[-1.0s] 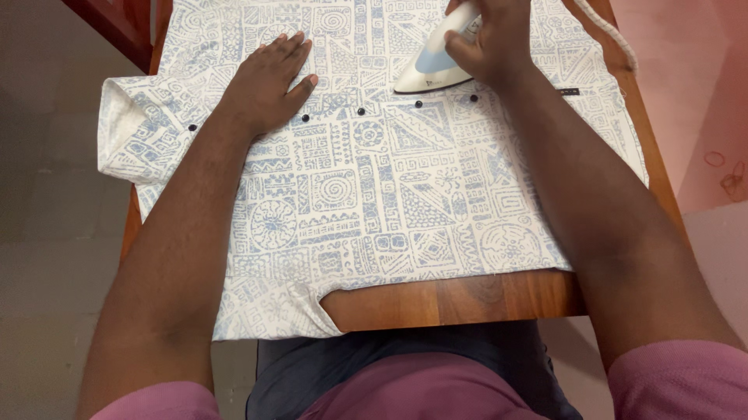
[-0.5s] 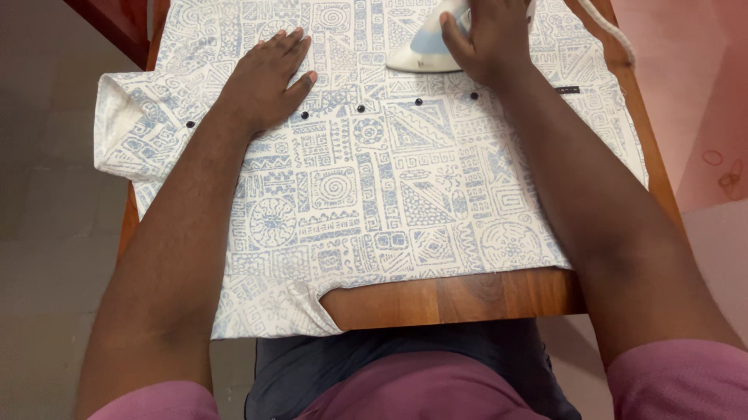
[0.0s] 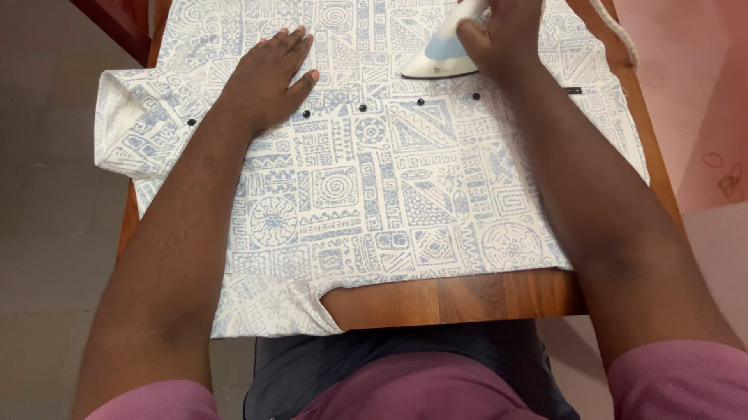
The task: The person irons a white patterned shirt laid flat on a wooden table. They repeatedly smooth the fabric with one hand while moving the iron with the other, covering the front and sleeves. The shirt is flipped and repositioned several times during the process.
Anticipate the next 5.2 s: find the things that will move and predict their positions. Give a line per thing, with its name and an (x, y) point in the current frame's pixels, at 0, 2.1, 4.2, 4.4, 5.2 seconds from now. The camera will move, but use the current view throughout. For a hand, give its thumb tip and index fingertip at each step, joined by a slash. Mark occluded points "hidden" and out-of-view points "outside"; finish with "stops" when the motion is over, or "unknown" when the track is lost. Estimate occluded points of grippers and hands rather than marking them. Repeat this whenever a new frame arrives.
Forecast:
white and blue iron: (456, 42) hidden (454, 35) (460, 47) (441, 27)

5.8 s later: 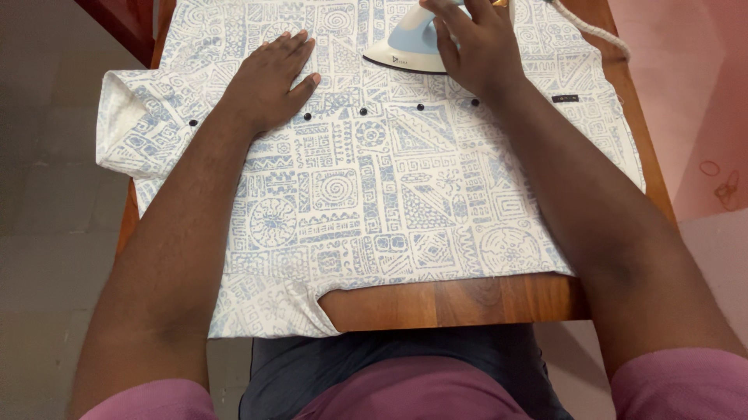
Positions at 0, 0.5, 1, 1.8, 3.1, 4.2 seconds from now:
white and blue iron: (425, 37) (475, 16) outside (360, 58) (359, 68) (449, 11)
left hand: (314, 77)/(308, 40) (313, 76)/(308, 39) (310, 78)/(303, 40) (289, 70)/(292, 35) (295, 71)/(295, 38) (304, 74)/(298, 37)

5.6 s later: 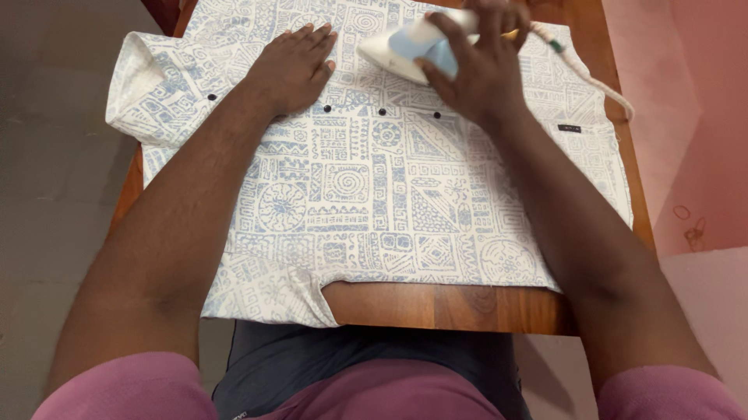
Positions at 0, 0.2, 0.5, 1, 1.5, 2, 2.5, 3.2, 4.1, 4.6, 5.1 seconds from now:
white and blue iron: (427, 47) (404, 69) (407, 67) (432, 53) (480, 38) (547, 31) (561, 21) (413, 69) (418, 60) (422, 59) (430, 52)
right hand: (435, 70)/(439, 24) (409, 83)/(412, 42) (405, 84)/(405, 44) (429, 73)/(435, 33) (486, 54)/(496, 13) (543, 49)/(566, 9) (546, 20)/outside (413, 90)/(415, 47) (421, 77)/(422, 40) (430, 76)/(430, 40) (437, 71)/(440, 35)

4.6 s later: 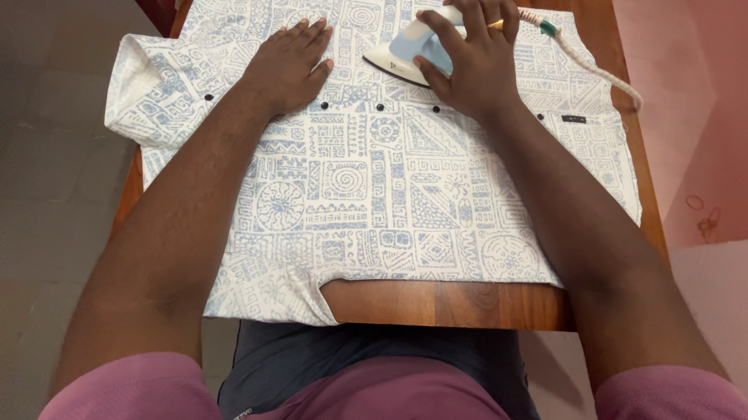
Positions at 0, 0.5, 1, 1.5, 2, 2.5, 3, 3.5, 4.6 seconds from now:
white and blue iron: (423, 47) (431, 40) (440, 37) (446, 36) (454, 34) (459, 36) (465, 41) (513, 24) (403, 70)
right hand: (431, 64)/(430, 26) (439, 59)/(441, 21) (448, 54)/(451, 17) (459, 54)/(459, 18) (466, 46)/(470, 5) (472, 49)/(476, 13) (478, 53)/(481, 21) (515, 38)/outside (414, 76)/(417, 34)

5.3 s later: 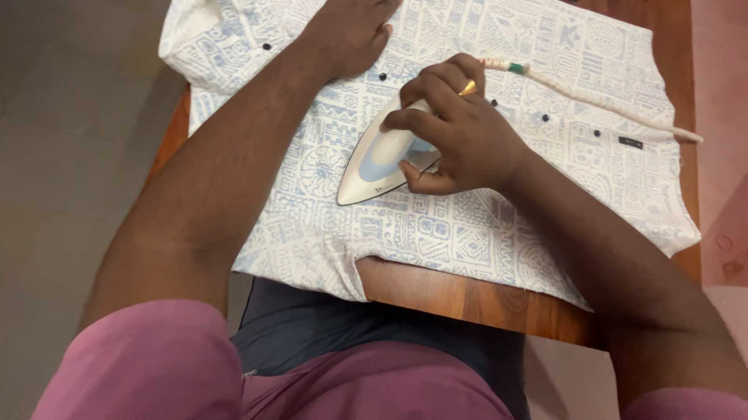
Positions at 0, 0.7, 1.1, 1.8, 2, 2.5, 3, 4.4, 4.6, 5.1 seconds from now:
white and blue iron: (392, 152) (436, 172) (511, 178) (654, 204) (676, 200) outside (678, 15) hidden hidden hidden
right hand: (404, 162)/(390, 125) (423, 197)/(431, 151) (499, 216)/(511, 176) (645, 228)/(666, 207) (695, 209)/(707, 191) outside (704, 0)/(712, 22) (691, 97)/(720, 79) (603, 221)/(643, 181) (644, 215)/(670, 193)

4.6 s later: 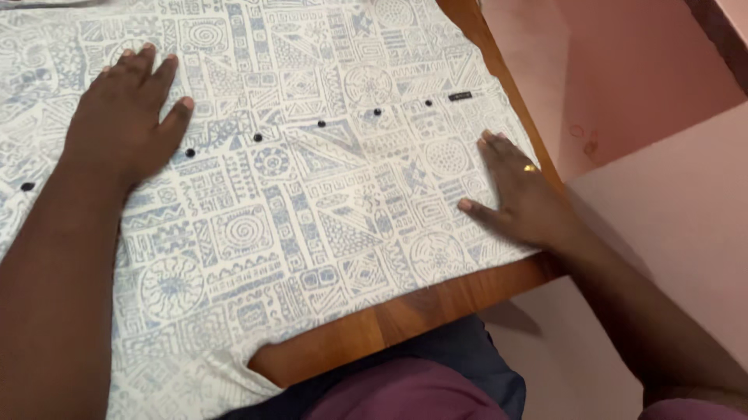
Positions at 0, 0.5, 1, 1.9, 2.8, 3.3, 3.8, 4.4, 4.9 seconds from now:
white patterned shirt: (276, 173) (276, 173) (298, 165) (305, 159) (312, 168) (313, 163) (310, 162) (309, 188) (309, 188)
left hand: (186, 103)/(168, 57) (191, 104)/(178, 97) (154, 100)/(144, 123) (140, 103)/(130, 141) (135, 141)/(97, 168) (86, 128)/(60, 156) (99, 137)/(63, 160) (284, 211)/(264, 164) (285, 252)/(231, 165)
right hand: (468, 193)/(487, 137) (499, 170)/(515, 136) (444, 88)/(461, 91) (478, 77)/(496, 91) (484, 87)/(500, 95) (494, 83)/(515, 86) (490, 78)/(520, 87) (373, 167)/(361, 133) (322, 235)/(321, 151)

